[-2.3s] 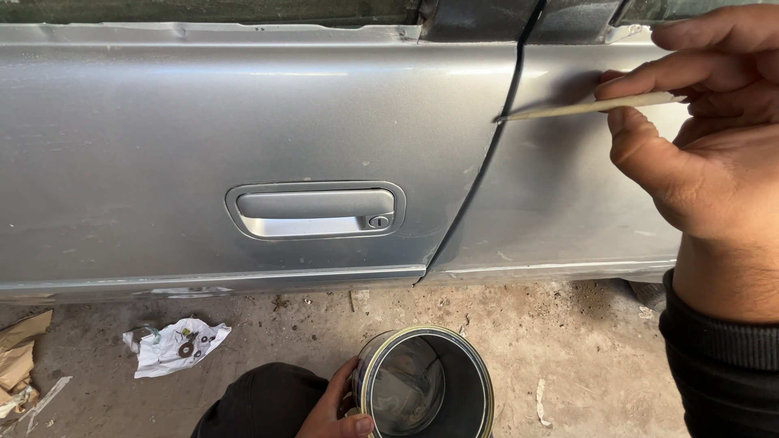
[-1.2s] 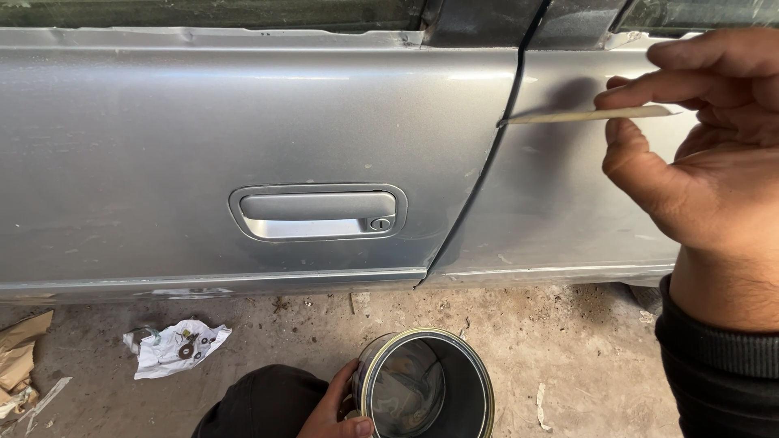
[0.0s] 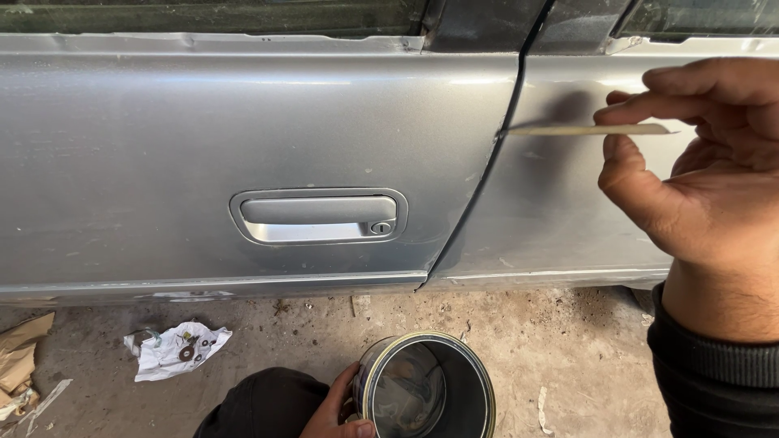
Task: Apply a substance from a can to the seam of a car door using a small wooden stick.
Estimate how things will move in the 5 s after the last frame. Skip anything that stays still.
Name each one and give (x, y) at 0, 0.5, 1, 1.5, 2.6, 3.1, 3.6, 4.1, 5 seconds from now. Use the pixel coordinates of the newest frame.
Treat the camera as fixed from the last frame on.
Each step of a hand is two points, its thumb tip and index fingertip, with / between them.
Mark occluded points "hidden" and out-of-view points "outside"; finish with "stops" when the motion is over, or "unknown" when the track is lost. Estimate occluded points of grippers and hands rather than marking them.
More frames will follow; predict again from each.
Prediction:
thin wooden stick: (587, 130) (591, 122) (582, 136) (576, 147) (574, 151) (576, 147) (571, 152) (580, 143) (587, 139)
right hand: (616, 146)/(668, 106) (625, 140)/(675, 102) (605, 140)/(664, 88) (598, 157)/(658, 101) (598, 162)/(658, 111) (599, 158)/(664, 107) (595, 159)/(652, 111) (601, 154)/(672, 105) (610, 145)/(682, 97)

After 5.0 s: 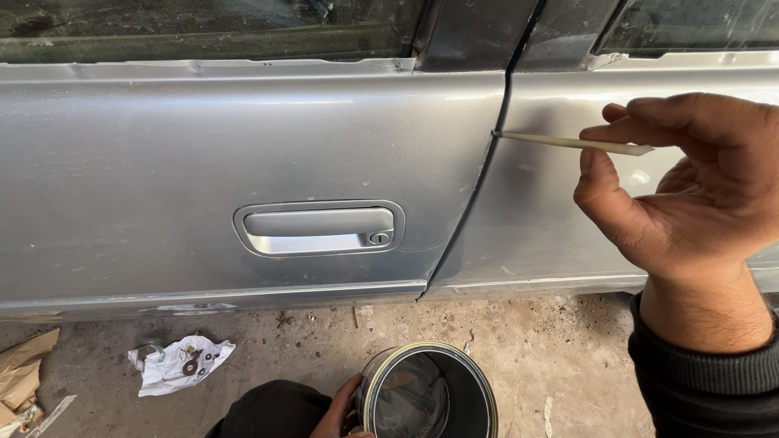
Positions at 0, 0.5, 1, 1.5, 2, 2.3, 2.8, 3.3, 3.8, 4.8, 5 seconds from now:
thin wooden stick: (572, 142) (570, 142) (569, 161) (542, 178) (540, 184) (541, 185) (543, 186) (544, 189) stops
right hand: (594, 148)/(657, 102) (590, 149)/(657, 106) (593, 169)/(663, 121) (555, 172)/(601, 152) (551, 178)/(582, 167) (552, 181)/(582, 170) (556, 179)/(587, 172) (554, 186)/(585, 177) (556, 189)/(586, 181) (549, 191)/(581, 191) (548, 185)/(586, 189)

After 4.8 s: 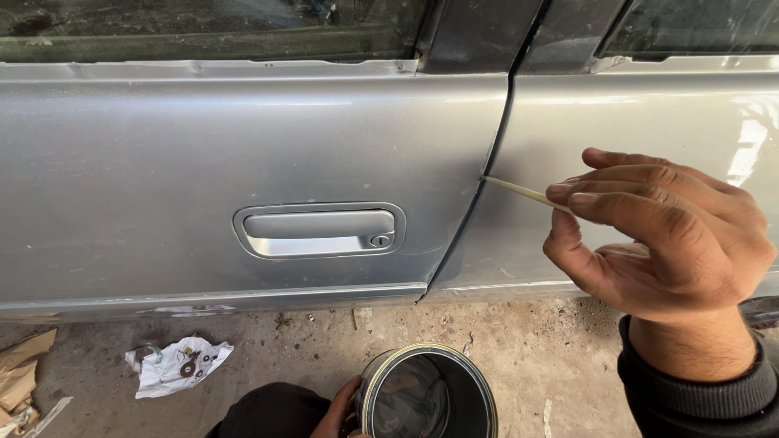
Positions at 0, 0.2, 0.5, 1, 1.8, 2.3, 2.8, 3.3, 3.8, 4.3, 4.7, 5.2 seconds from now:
right hand: (554, 195)/(586, 195) (553, 189)/(592, 193) (556, 194)/(590, 192) (563, 193)/(598, 193) (559, 194)/(597, 193) (554, 197)/(593, 202) (543, 199)/(585, 206) (552, 199)/(595, 208) (552, 198)/(595, 207) (554, 200)/(595, 208) (548, 202)/(592, 214) (538, 203)/(586, 217)

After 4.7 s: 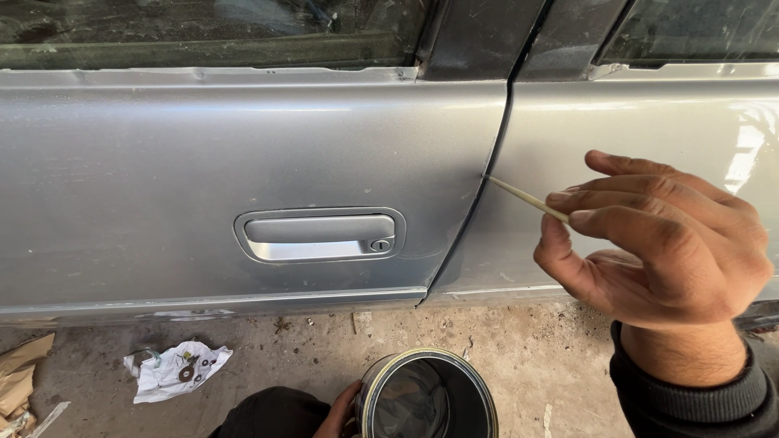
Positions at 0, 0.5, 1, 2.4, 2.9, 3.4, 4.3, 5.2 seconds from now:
thin wooden stick: (539, 203) (539, 210) (538, 204) (552, 199) (563, 191) (556, 193) stops
right hand: (547, 203)/(590, 215) (537, 205)/(584, 219) (545, 205)/(587, 217) (565, 197)/(602, 208) (577, 189)/(618, 190) (566, 191)/(604, 197) (569, 192)/(608, 201) (567, 191)/(611, 204)

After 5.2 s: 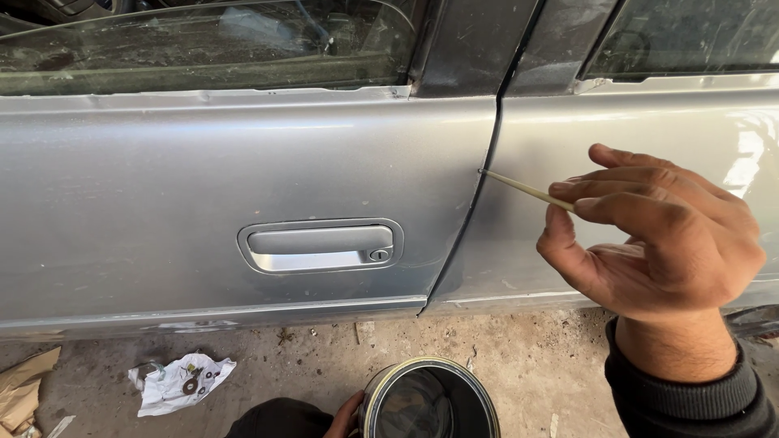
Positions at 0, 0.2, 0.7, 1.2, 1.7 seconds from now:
right hand: (553, 193)/(594, 204) (562, 188)/(598, 194) (564, 191)/(600, 197) (570, 187)/(607, 193) (571, 183)/(608, 189)

